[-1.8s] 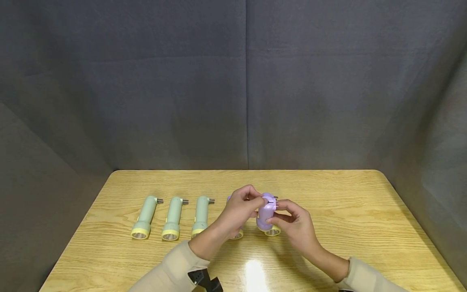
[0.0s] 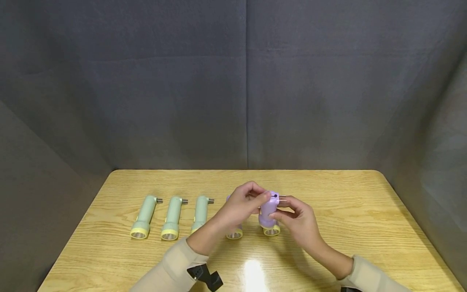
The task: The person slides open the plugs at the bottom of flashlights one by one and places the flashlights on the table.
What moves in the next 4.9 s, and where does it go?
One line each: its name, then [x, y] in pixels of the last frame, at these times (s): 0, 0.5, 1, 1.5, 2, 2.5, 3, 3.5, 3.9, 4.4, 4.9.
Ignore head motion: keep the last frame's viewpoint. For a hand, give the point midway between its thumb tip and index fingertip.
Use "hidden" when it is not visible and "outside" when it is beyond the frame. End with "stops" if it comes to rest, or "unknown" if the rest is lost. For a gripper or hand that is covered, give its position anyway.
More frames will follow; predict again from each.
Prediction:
purple flashlight with yellow rim: [269, 210] [270, 208] [270, 208] [271, 210] [270, 210] [269, 206] [268, 205] [267, 203] [273, 201] [289, 201] [302, 204]
left hand: [268, 192] [269, 195] [268, 195] [268, 194] [266, 190] [263, 185] [262, 184] [261, 185] [266, 185] [280, 186] [292, 188]
right hand: [270, 206] [272, 203] [273, 202] [273, 202] [274, 198] [273, 203] [269, 211] [269, 210] [275, 206] [290, 206] [303, 208]

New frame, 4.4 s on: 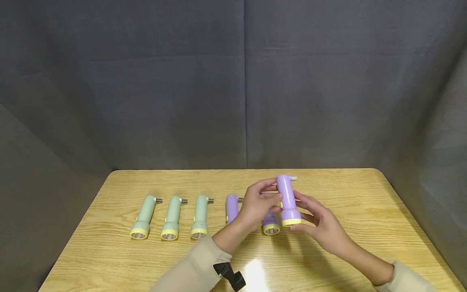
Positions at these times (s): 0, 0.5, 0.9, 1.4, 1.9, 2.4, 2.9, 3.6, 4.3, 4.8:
purple flashlight with yellow rim: [288, 200] [301, 203] [306, 206] [309, 208] [308, 215] [307, 217] [306, 216] [305, 212] stops
left hand: [279, 185] [292, 187] [295, 190] [299, 196] [299, 205] [299, 208] [298, 208] [298, 205] stops
right hand: [289, 205] [302, 206] [306, 208] [309, 211] [309, 217] stops

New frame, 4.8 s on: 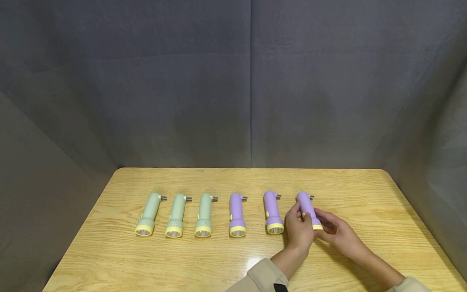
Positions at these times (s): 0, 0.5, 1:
left hand: [303, 203] [304, 204] [308, 189]
right hand: [310, 216] [311, 215] [332, 193]

